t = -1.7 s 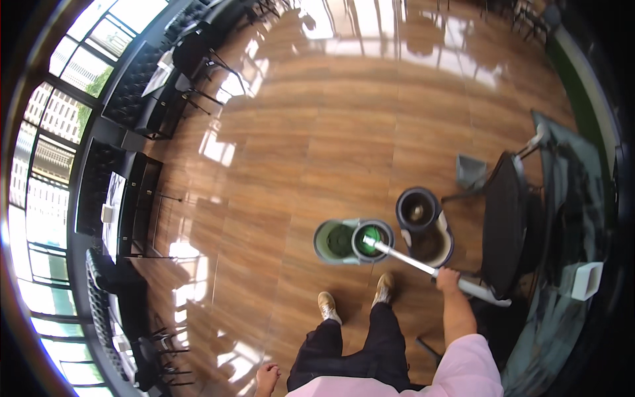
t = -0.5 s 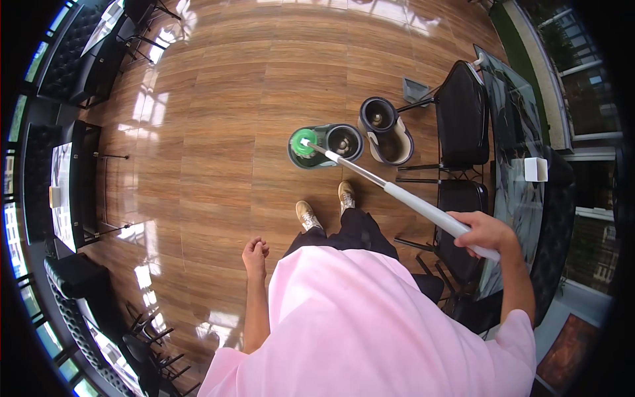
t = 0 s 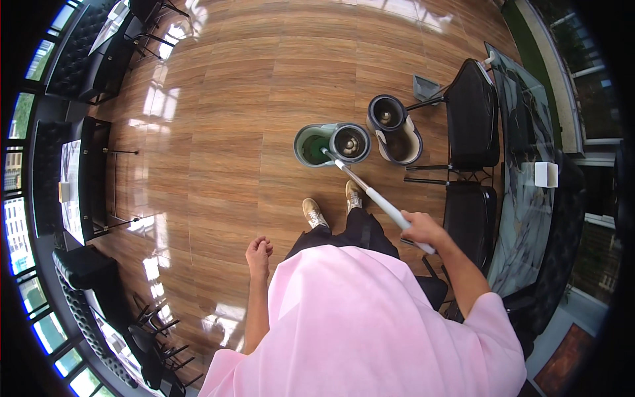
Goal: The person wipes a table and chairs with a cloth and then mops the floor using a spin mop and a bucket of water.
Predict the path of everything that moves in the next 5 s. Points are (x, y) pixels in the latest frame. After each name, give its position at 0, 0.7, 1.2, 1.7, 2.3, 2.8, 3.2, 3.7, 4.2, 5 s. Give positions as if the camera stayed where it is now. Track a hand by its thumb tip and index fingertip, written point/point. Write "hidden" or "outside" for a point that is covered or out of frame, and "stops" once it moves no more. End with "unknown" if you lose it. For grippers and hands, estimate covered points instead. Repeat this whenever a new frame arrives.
spin mop with white handle and green head: (365, 188) (318, 144) (294, 150) (311, 153) (291, 162) (278, 159) (299, 157) (437, 158) (445, 118) (423, 22)
left hand: (262, 242)/(263, 237) (271, 223)/(272, 218) (296, 285)/(296, 280) (329, 289)/(328, 285) (286, 294)/(285, 290) (282, 296)/(281, 292) (255, 274)/(255, 270) (278, 177)/(280, 167) (461, 91)/(453, 63) (423, 49)/(417, 39)
right hand: (407, 236)/(402, 215) (348, 149)/(344, 134) (295, 89)/(298, 85) (305, 78)/(307, 75) (282, 102)/(287, 98) (275, 84)/(283, 78) outside unknown

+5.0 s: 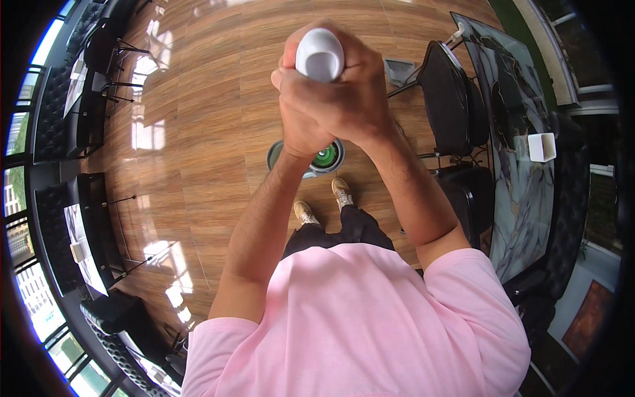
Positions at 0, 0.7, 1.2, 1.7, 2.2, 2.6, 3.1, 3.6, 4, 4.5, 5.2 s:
spin mop with white handle and green head: (319, 62) (334, 154) (326, 154) (350, 161) (358, 145) (354, 140) (356, 150) (345, 152) (341, 168) (330, 168) (295, 177)
left hand: (336, 90)/(329, 76) (336, 153)/(337, 145) (341, 156)/(335, 145) (365, 165)/(360, 150) (367, 160)/(362, 145) (358, 164)/(354, 150) (363, 166)/(363, 149) (354, 166)/(351, 149) (356, 169)/(355, 157) (335, 176)/(330, 159) (235, 273)/(236, 271)
right hand: (281, 79)/(292, 68) (314, 153)/(317, 149) (306, 160)/(310, 152) (322, 168)/(330, 164) (335, 165)/(343, 161) (336, 157)/(339, 156) (333, 166)/(337, 163) (322, 171)/(328, 167) (329, 174)/(332, 171) (330, 162)/(333, 159) (328, 137)/(334, 137)

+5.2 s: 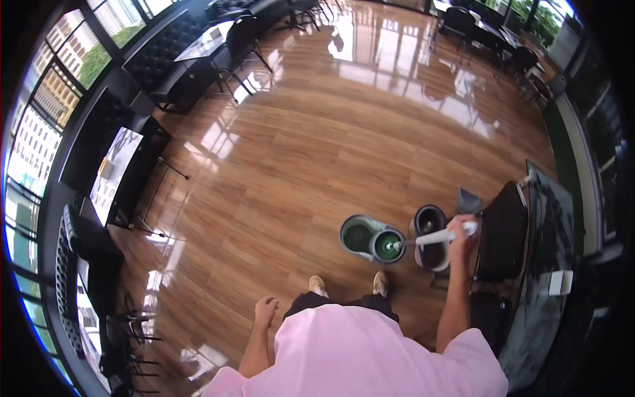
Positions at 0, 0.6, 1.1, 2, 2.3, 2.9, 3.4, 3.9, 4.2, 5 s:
spin mop with white handle and green head: (417, 241) (402, 230) (423, 176) (446, 149) (446, 68) (430, 8) (436, 0) outside outside outside
left hand: (277, 299)/(277, 298) (273, 209)/(276, 206) (235, 206)/(239, 206) (286, 100)/(288, 101) (307, 81)/(308, 84) (337, 65)/(338, 66) (386, 16)/(386, 18) (368, 24)/(369, 25) (377, 21)/(378, 22) outside
right hand: (456, 222)/(458, 224) (437, 217)/(438, 219) (465, 175)/(464, 177) (542, 118)/(541, 125) (499, 6)/(506, 15) outside/(456, 2) outside outside outside outside

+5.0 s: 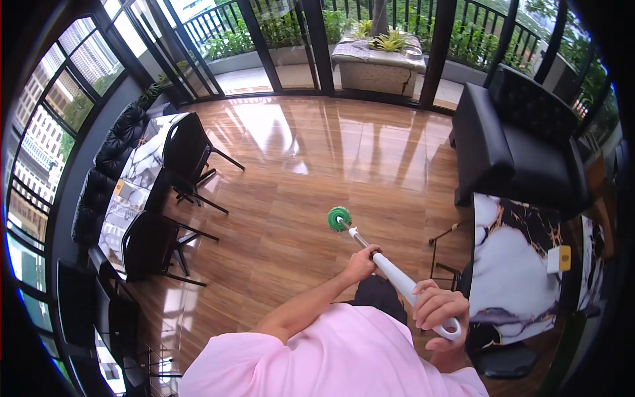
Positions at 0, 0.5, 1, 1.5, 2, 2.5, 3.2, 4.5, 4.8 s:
spin mop with white handle and green head: (376, 256) (366, 117) (391, 71) (365, 66) (427, 72) (360, 64) (309, 66) (251, 85) (209, 87)
left hand: (383, 262)/(381, 253) (378, 137)/(369, 132) (398, 92)/(396, 90) (365, 85)/(361, 82) (431, 87)/(432, 86) (371, 77)/(368, 76) (270, 119)/(268, 123) (247, 93)/(249, 96) (245, 90)/(246, 94)
right hand: (440, 349)/(432, 330) (422, 114)/(414, 123) (411, 60)/(409, 55) (379, 59)/(380, 56) (439, 55)/(439, 55) (385, 44)/(385, 52) (332, 58)/(325, 58) (272, 74)/(265, 75) (221, 89)/(219, 88)

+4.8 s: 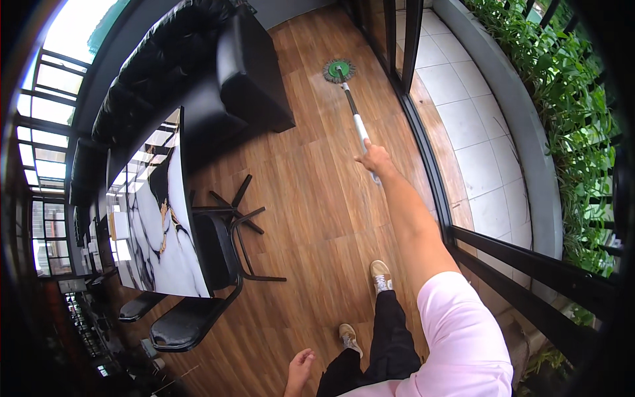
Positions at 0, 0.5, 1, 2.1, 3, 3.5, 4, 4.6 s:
spin mop with white handle and green head: (356, 115) (409, 298) (323, 152) (327, 339) (270, 292) (282, 311) (287, 337) (288, 374)
left hand: (311, 356)/(311, 351) (303, 386)/(304, 382) (279, 380)/(278, 374) (230, 392)/(224, 385) (218, 377)/(217, 370) (225, 373)/(226, 370) (229, 385)/(230, 381) (265, 369)/(266, 361)
right hand: (364, 167)/(370, 147) (432, 364)/(436, 346) (347, 198)/(344, 184) (344, 380)/(345, 367) (292, 339)/(291, 325) (294, 361)/(296, 348) (306, 378)/(306, 366) (281, 396)/(290, 388)

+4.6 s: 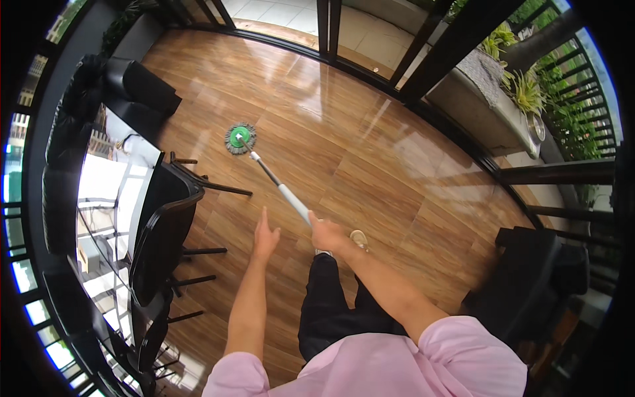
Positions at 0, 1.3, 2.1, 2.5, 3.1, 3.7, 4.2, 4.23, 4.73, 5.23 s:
spin mop with white handle and green head: (279, 186) (487, 248) (486, 291) (446, 287) (364, 293) (477, 348) (442, 343) (445, 346) (457, 374) (368, 342)
left hand: (271, 234)/(258, 214) (460, 244)/(460, 242) (469, 291)/(469, 288) (432, 283)/(430, 280) (346, 280)/(341, 271) (467, 345)/(470, 343) (418, 330)/(417, 328) (425, 335)/(423, 333) (447, 372)/(450, 370) (357, 323)/(355, 322)
right hand: (313, 238)/(309, 216) (511, 278)/(512, 279) (515, 329)/(514, 328) (482, 327)/(482, 326) (402, 337)/(408, 332) (481, 388)/(481, 388) (456, 374)/(459, 373) (459, 376)/(461, 376) outside (389, 381)/(395, 380)

